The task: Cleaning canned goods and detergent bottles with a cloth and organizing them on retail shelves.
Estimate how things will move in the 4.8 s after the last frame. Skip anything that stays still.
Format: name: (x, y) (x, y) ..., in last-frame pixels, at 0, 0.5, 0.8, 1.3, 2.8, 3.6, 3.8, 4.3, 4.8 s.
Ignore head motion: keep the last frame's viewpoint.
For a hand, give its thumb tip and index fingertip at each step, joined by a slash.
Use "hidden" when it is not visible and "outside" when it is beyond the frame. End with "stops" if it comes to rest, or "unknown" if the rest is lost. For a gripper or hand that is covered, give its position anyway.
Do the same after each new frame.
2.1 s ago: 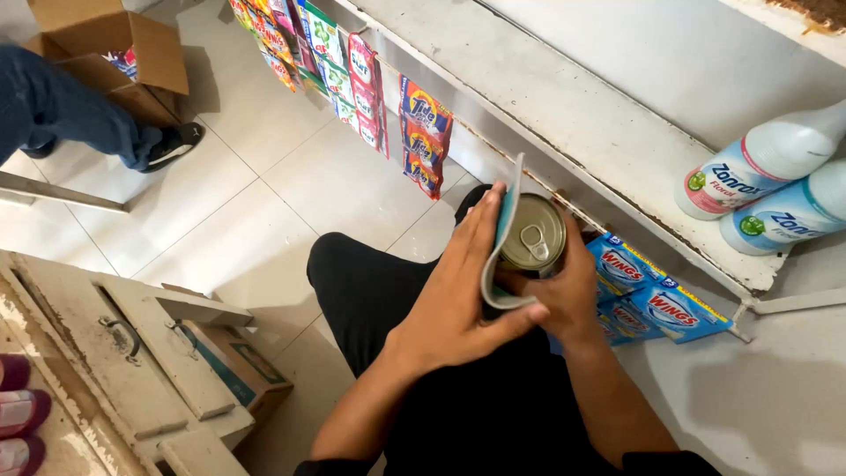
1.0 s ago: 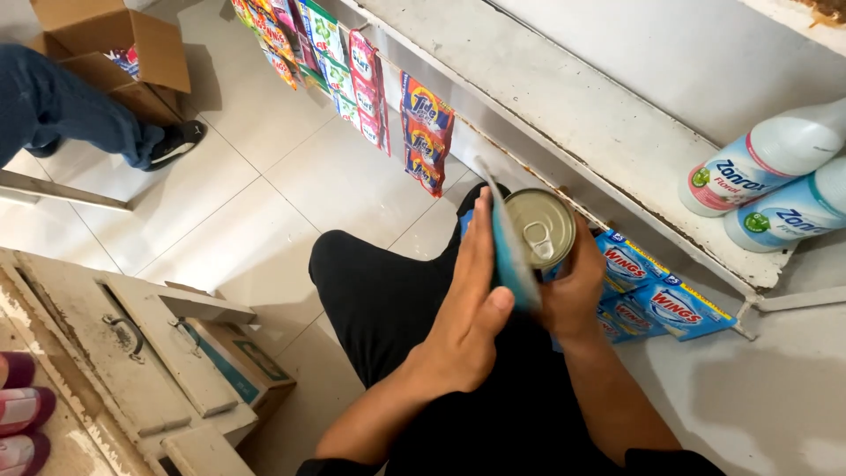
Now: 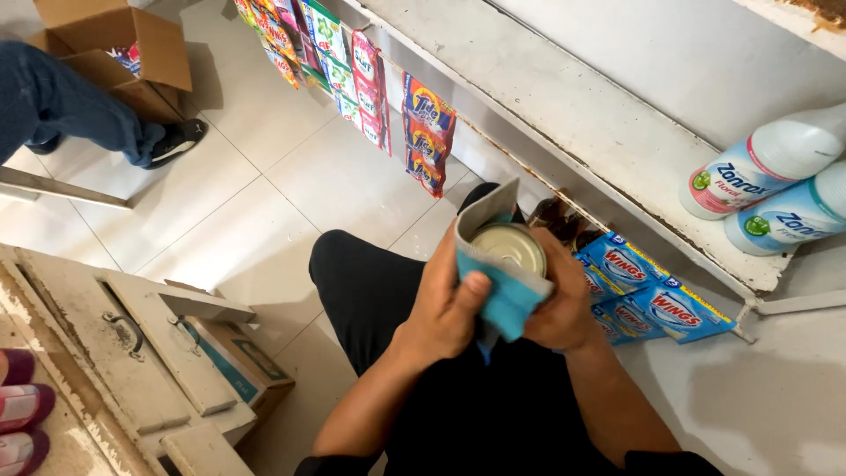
yellow Argentina corned beef can: (509, 257) (503, 257) (509, 240) (509, 249) (508, 272) (502, 272) (499, 250) (495, 260) (486, 256)
blue and gray cleaning cloth: (492, 275) (478, 270) (489, 259) (483, 260) (480, 250) (470, 251) (468, 239) (460, 234) (448, 217)
left hand: (486, 276)/(494, 200) (464, 289)/(482, 202) (511, 275)/(470, 190) (484, 271)/(468, 188) (467, 256)/(474, 189) (460, 251)/(488, 191) (458, 241)/(464, 184) (452, 246)/(475, 191) (429, 227)/(457, 197)
right hand: (478, 309)/(501, 244) (486, 330)/(510, 235) (489, 305)/(520, 229) (494, 315)/(515, 229) (535, 290)/(516, 232) (534, 291)/(515, 230) (489, 294)/(520, 222) (531, 266)/(510, 226) (507, 274)/(498, 225)

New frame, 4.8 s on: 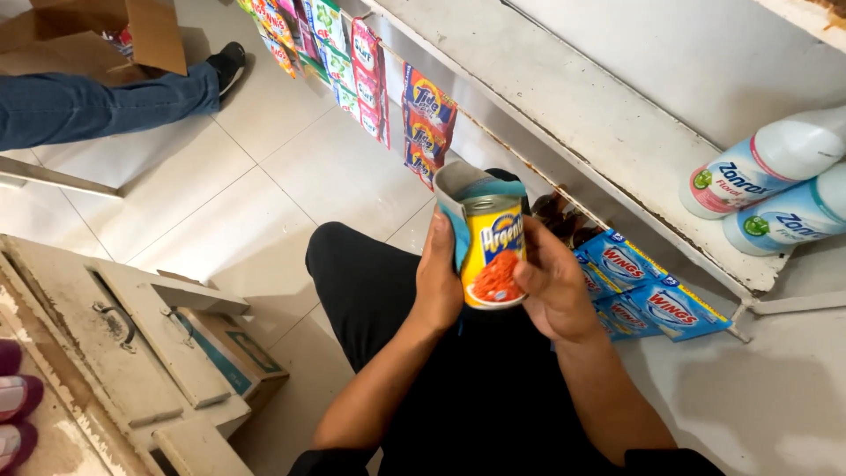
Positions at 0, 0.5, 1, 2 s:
yellow Argentina corned beef can: (493, 251) (483, 252) (496, 226) (455, 169)
blue and gray cleaning cloth: (456, 212) (448, 198) (456, 210) (404, 172)
left hand: (438, 221)/(464, 192) (435, 206)/(442, 181) (456, 216)/(455, 170) (393, 178)/(424, 198)
right hand: (515, 269)/(505, 221) (486, 294)/(495, 220) (466, 262)/(517, 194) (425, 210)/(476, 149)

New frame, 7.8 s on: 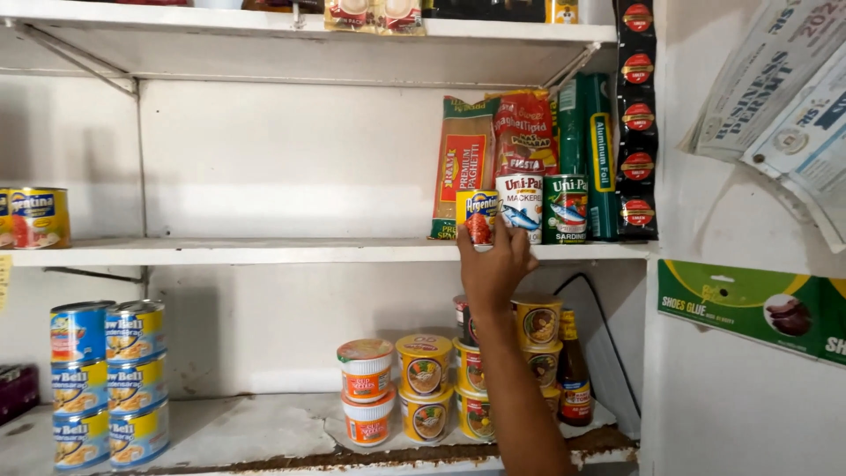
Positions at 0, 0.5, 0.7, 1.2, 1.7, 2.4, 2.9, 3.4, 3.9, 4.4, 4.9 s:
right hand: (460, 226)/(495, 215) (402, 399)/(422, 352) outside outside unknown

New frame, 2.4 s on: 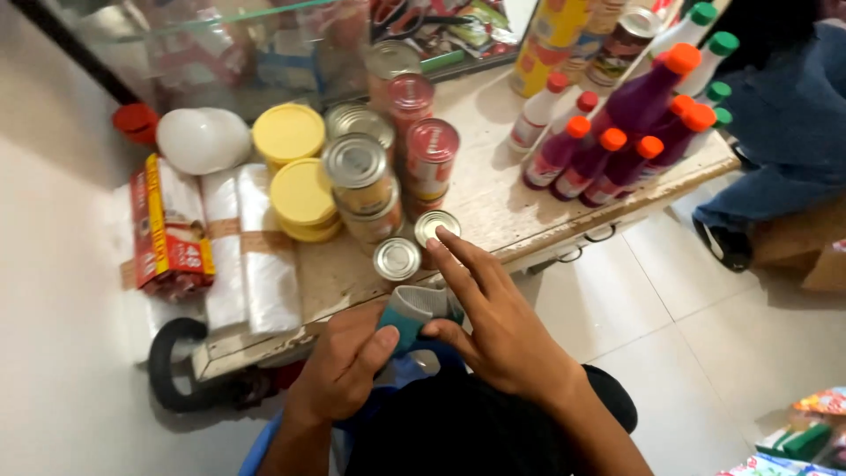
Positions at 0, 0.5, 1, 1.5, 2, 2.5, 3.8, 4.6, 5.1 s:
blue and gray cleaning cloth: (415, 315) (395, 298) (347, 309) (319, 344) (305, 359) (332, 297) (512, 237) (525, 240) (524, 240)
left hand: (390, 332)/(401, 346) (373, 311)/(369, 335) (327, 352)/(309, 335) (284, 386)/(283, 376) (255, 383)/(269, 349) (303, 318)/(301, 308) (499, 240)/(513, 252) (507, 232)/(521, 265) (503, 231)/(512, 268)
right hand: (422, 329)/(429, 242) (408, 309)/(418, 241) (409, 251)/(427, 182) (389, 227)/(414, 162) (402, 217)/(433, 158) (395, 214)/(428, 154) (614, 138)/(676, 97) (608, 101)/(675, 59) (605, 149)/(656, 110)

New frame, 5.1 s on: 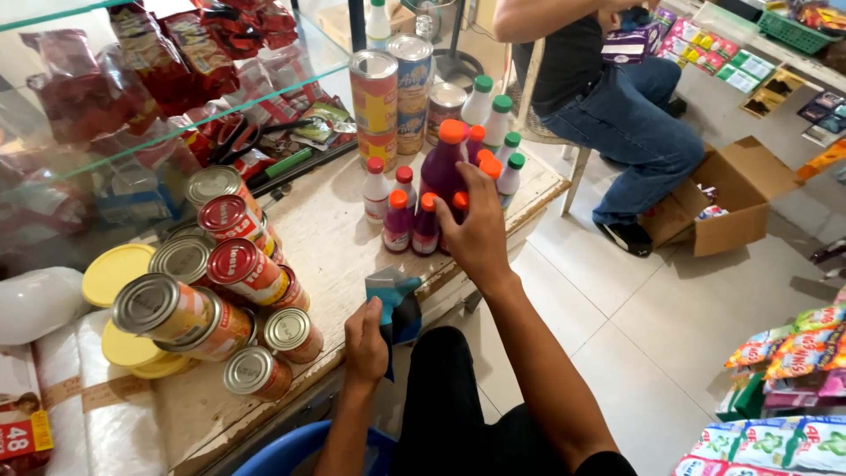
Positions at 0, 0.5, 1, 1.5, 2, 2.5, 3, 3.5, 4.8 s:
blue and gray cleaning cloth: (393, 300) (394, 301) (394, 301) (393, 303) (396, 301) (395, 301) (394, 302) (391, 299) (559, 393)
small white bottle with pink cap: hidden hidden hidden hidden hidden (464, 130) (467, 131) (496, 108) (599, 380)
left hand: (370, 298)/(390, 329) (370, 297)/(391, 329) (369, 297)/(390, 330) (375, 303)/(390, 320) (375, 302)/(390, 318) (375, 303)/(391, 308) (379, 305)/(381, 300) (372, 303)/(382, 304) (579, 427)/(574, 352)
right hand: (433, 203)/(457, 163) (438, 206)/(454, 177) (440, 198)/(456, 171) (459, 153)/(473, 124) (467, 144)/(448, 120) (460, 144)/(454, 125) (462, 119)/(473, 97) (506, 85)/(530, 55) (592, 379)/(605, 339)

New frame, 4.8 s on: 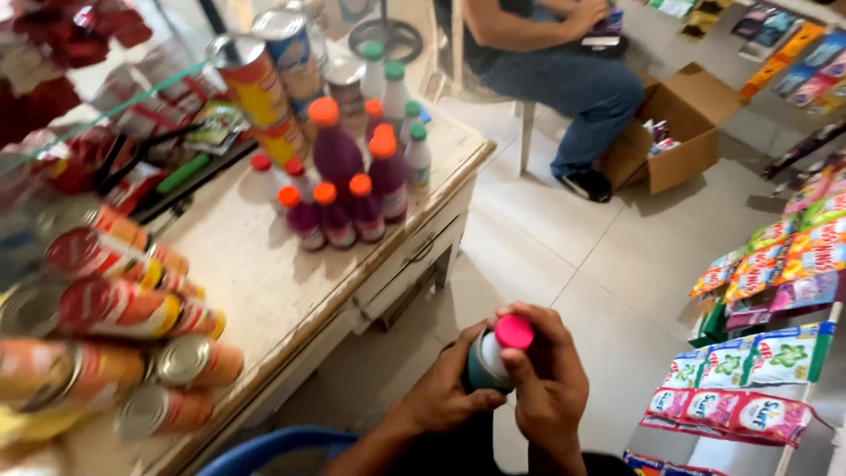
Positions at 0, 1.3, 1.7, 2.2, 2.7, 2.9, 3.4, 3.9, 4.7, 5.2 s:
blue and gray cleaning cloth: (481, 368) (393, 394) (415, 393) (452, 412) (470, 370) (496, 350) (541, 347) (523, 322) (484, 340) (471, 364)
small white bottle with pink cap: (498, 354) (406, 392) (419, 393) (461, 421) (475, 383) (525, 345) (553, 356) (532, 340) (504, 360) (497, 366)
left hand: (500, 399)/(496, 322) (402, 421)/(404, 358) (424, 397)/(424, 363) (468, 418)/(470, 399) (486, 388)/(486, 353) (518, 390)/(504, 317) (542, 373)/(549, 305) (550, 359)/(507, 288) (501, 358)/(479, 290) (489, 385)/(471, 311)
right hand: (500, 352)/(511, 307) (440, 448)/(446, 387) (423, 443)/(445, 393) outside/(460, 444) (468, 439)/(490, 382) (522, 420)/(523, 360) (532, 393)/(550, 348) (522, 373)/(524, 337) (511, 404)/(500, 345) (494, 405)/(496, 349)

